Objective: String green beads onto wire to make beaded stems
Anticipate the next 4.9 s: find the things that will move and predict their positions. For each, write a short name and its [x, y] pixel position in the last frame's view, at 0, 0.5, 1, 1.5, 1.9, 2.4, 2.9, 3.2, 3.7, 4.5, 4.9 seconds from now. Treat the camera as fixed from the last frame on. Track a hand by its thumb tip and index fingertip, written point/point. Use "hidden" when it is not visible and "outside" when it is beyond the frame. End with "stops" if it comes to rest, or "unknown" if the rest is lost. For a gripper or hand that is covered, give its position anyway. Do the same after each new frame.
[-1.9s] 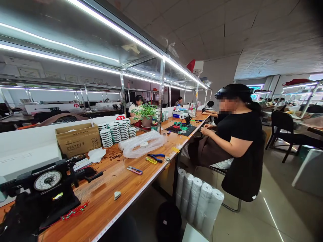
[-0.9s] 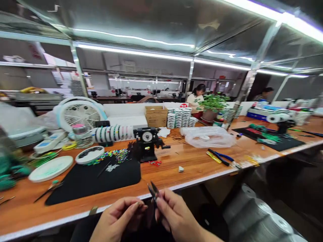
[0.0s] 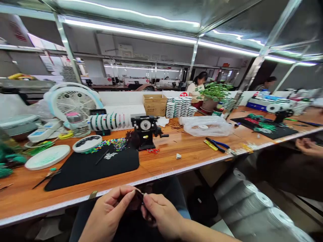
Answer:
pink-handled snips: [143, 197] [192, 143] [199, 149] stops
thin dark wire: [138, 191] [147, 178] [153, 170] [166, 159] [145, 172] [149, 167] [149, 166] [149, 166] [136, 176] [130, 185] [121, 185]
right hand: [146, 193]/[145, 218] [190, 142]/[190, 143] [165, 182]/[165, 178] [180, 151]/[180, 152] [139, 191]/[138, 179] [147, 162]/[149, 167] [148, 162]/[149, 167] [148, 162]/[149, 167] [134, 172]/[134, 178] [125, 189]/[129, 195] [128, 189]/[130, 197]

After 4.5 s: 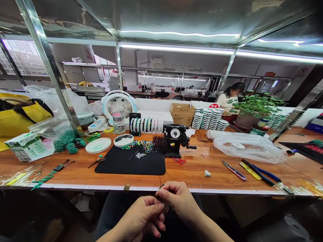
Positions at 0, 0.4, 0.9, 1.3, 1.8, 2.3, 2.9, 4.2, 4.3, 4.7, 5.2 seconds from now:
thin dark wire: [161, 188] [154, 184] [156, 188] [157, 187] [157, 187] [158, 188] [160, 192] [155, 195] [155, 195] [157, 199] [156, 198]
left hand: [166, 203]/[163, 212] [154, 189]/[156, 192] [153, 189]/[157, 190] [155, 189]/[158, 192] [155, 190]/[158, 193] [157, 189]/[160, 194] [163, 193]/[159, 206] [158, 198]/[153, 213] [158, 198]/[153, 210] [159, 202]/[153, 219] [159, 203]/[154, 217]
right hand: [158, 190]/[160, 197] [162, 191]/[162, 200] [161, 198]/[160, 207] [161, 196]/[160, 206] [162, 199]/[162, 210] [161, 201]/[163, 211] [163, 204]/[165, 214] [163, 199]/[162, 212] [163, 204]/[164, 215] [160, 209]/[162, 219] [157, 209]/[160, 218]

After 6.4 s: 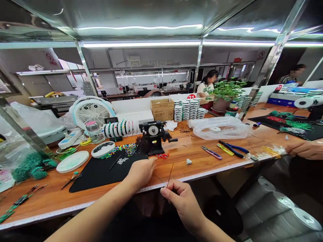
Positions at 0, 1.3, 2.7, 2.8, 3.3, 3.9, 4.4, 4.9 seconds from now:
thin dark wire: [168, 182] [170, 191] [151, 173] [148, 174] [143, 178] [147, 182] [148, 179] [144, 190]
left hand: [153, 164]/[155, 160] [155, 153]/[155, 155] [144, 178]/[147, 181] [141, 181]/[145, 185] [135, 186]/[142, 193] [141, 190]/[144, 195] [143, 192]/[146, 201] [134, 192]/[133, 197]
right hand: [163, 187]/[169, 198] [165, 207]/[171, 213] [146, 176]/[148, 183] [143, 178]/[145, 185] [139, 181]/[142, 189] [142, 182]/[143, 193] [139, 185]/[141, 200] [164, 188]/[160, 180]

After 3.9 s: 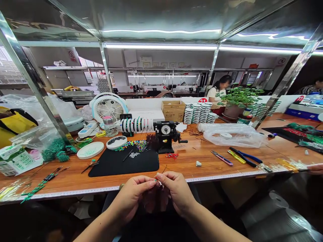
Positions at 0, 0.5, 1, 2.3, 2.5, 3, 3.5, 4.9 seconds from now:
thin dark wire: [161, 175] [162, 172] [157, 183] [164, 169] [164, 172] [160, 168] [160, 160] [155, 166]
left hand: [156, 181]/[158, 186] [158, 183]/[160, 192] [149, 182]/[148, 187] [165, 172]/[164, 175] [167, 174]/[164, 178] [161, 169]/[161, 174] [158, 167]/[167, 166] [155, 164]/[155, 168]
right hand: [158, 174]/[157, 184] [155, 176]/[155, 190] [173, 184]/[170, 176] [165, 167]/[162, 174] [163, 169]/[163, 177] [166, 174]/[159, 174] [161, 157]/[161, 161] [160, 157]/[159, 157]

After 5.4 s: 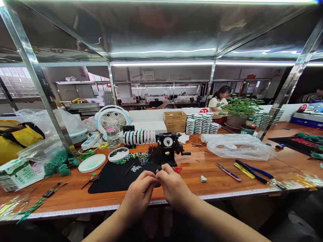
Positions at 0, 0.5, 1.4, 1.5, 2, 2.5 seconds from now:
left hand: [154, 184]/[159, 186] [154, 177]/[153, 181] [154, 179]/[153, 183] [154, 182]/[156, 185] [155, 178]/[155, 182] [155, 182]/[161, 183]
right hand: [162, 178]/[156, 182] [155, 185]/[157, 189] [155, 186]/[154, 190] [158, 183]/[153, 186] [155, 180]/[157, 179] [160, 171]/[158, 175]

